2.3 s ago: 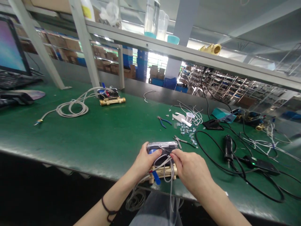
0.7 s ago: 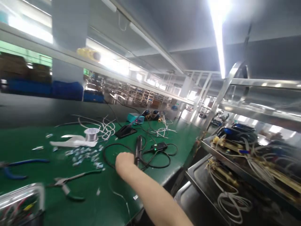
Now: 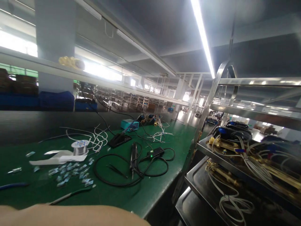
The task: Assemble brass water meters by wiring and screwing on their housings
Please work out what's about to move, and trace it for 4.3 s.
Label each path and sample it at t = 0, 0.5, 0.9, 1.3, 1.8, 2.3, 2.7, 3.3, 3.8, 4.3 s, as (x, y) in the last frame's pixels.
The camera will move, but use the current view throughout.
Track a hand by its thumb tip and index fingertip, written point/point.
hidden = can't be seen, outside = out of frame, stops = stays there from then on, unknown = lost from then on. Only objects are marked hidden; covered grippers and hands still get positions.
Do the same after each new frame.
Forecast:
green-handled cutters: (63, 198) (63, 198) (63, 198) (63, 198) (63, 198) (63, 198) (63, 198) (56, 212) outside outside

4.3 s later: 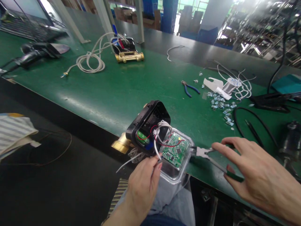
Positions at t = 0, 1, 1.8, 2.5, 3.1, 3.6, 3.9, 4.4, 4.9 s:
clear lid with circuit board: (175, 155) (175, 154) (174, 154) (174, 149) (175, 153) (176, 153) (175, 152) (175, 152) hidden
green-handled cutters: (207, 155) (184, 153) (173, 153) (167, 156) (163, 158) (170, 158) (178, 154) (165, 149) hidden
left hand: (159, 166)/(162, 158) (157, 163)/(160, 160) (158, 163)/(162, 161) (156, 163)/(162, 162) (158, 163)/(162, 160) (158, 164)/(163, 163) (158, 165)/(163, 165) (157, 165)/(163, 166) (155, 162)/(158, 174)
right hand: (226, 167)/(212, 148) (194, 170)/(179, 155) (190, 171)/(176, 155) (182, 192)/(181, 183) (188, 174)/(176, 165) (201, 187)/(182, 163) (201, 165)/(185, 152) (183, 167)/(178, 158) (153, 179)/(171, 166)

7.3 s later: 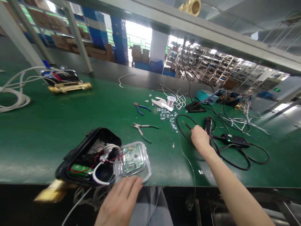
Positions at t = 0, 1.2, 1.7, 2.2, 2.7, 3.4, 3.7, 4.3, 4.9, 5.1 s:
black tweezers: (189, 127) (157, 164) (154, 167) (152, 159) (154, 159) (155, 156) (156, 156) (158, 162) (160, 171) (159, 173)
left hand: (133, 192)/(143, 180) (147, 184)/(151, 170) (145, 184)/(152, 171) (147, 181)/(151, 170) (144, 184)/(151, 171) (147, 179)/(152, 169) (147, 179)/(152, 169) (144, 185)/(152, 175) (144, 193)/(148, 182) (136, 195)/(145, 185)
right hand: (192, 129)/(193, 129) (168, 176)/(157, 169) (161, 180)/(153, 170) (167, 162)/(157, 162) (159, 171)/(154, 170) (168, 161)/(157, 160) (167, 169)/(157, 160) (170, 169)/(160, 164) (164, 176)/(164, 182) (162, 178)/(164, 186)

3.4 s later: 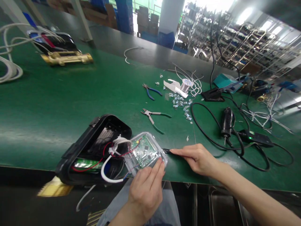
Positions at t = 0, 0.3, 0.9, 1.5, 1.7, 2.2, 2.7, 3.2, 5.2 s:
clear lid with circuit board: (145, 156) (145, 155) (147, 154) (147, 157) (146, 158) (149, 161) (151, 163) (152, 166) (147, 161)
black tweezers: (172, 152) (175, 155) (176, 158) (176, 165) (176, 168) (172, 169) (208, 122) (211, 128) (211, 128)
white rubber gasket: (146, 156) (146, 155) (148, 154) (148, 157) (147, 159) (148, 161) (147, 160) (145, 158) (36, 183)
left hand: (160, 174)/(166, 164) (160, 173)/(166, 164) (157, 179)/(166, 171) (157, 187)/(162, 177) (149, 189)/(158, 180) (153, 191)/(152, 187) unknown
right hand: (184, 156)/(170, 153) (183, 166)/(172, 155) (185, 165)/(174, 158) (179, 173)/(177, 177) (178, 176)/(178, 181) (176, 178)/(176, 184) (209, 127)/(207, 125) (169, 144)/(139, 159) (156, 139)/(146, 132)

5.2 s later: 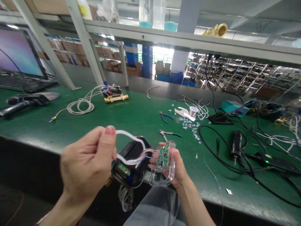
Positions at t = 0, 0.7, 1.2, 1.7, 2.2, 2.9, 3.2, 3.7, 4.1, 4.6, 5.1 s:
brass water meter with black housing: (130, 160) (130, 160) (130, 160) (130, 160) (150, 151) stops
clear lid with circuit board: (163, 163) (164, 172) (160, 183) (154, 185) stops
white rubber gasket: (128, 147) (138, 146) (147, 149) (148, 156) (149, 151) stops
left hand: (116, 131)/(115, 151) (135, 140)/(128, 140) (141, 144)/(139, 144) (141, 147)/(142, 143) (137, 142)/(136, 141) (135, 143)/(137, 138) (133, 155)/(133, 143) (136, 165)/(134, 146) (141, 167)/(135, 144) (145, 162)/(136, 143) (147, 163)/(137, 143)
right hand: (169, 146)/(162, 143) (172, 155)/(166, 146) (174, 172)/(179, 159) (167, 146)/(165, 145) (167, 141)/(165, 140) (166, 141)/(168, 142) (166, 151)/(168, 153) (166, 152)/(170, 160) (163, 159)/(167, 161) (163, 157)/(168, 160) (158, 162)/(162, 150)

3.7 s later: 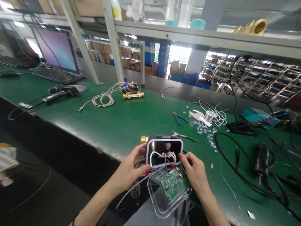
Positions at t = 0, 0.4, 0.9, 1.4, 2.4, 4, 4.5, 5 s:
brass water meter with black housing: (164, 152) (165, 152) (165, 152) (165, 152) (164, 152) (161, 139) (168, 139) (165, 135)
clear lid with circuit board: (170, 190) (170, 190) (170, 190) (170, 190) (170, 190) hidden hidden (157, 118)
white rubber gasket: (164, 153) (164, 153) (164, 152) (163, 153) (163, 153) (160, 137) (168, 135) (165, 131)
left hand: (150, 164)/(149, 145) (155, 166)/(150, 142) (158, 162)/(151, 141) stops
right hand: (180, 155)/(184, 165) (176, 163)/(180, 165) (176, 160)/(181, 164) (172, 164)/(175, 153) (176, 163)/(173, 154) (176, 143)/(174, 147) (181, 136)/(179, 131) (179, 131)/(175, 128)

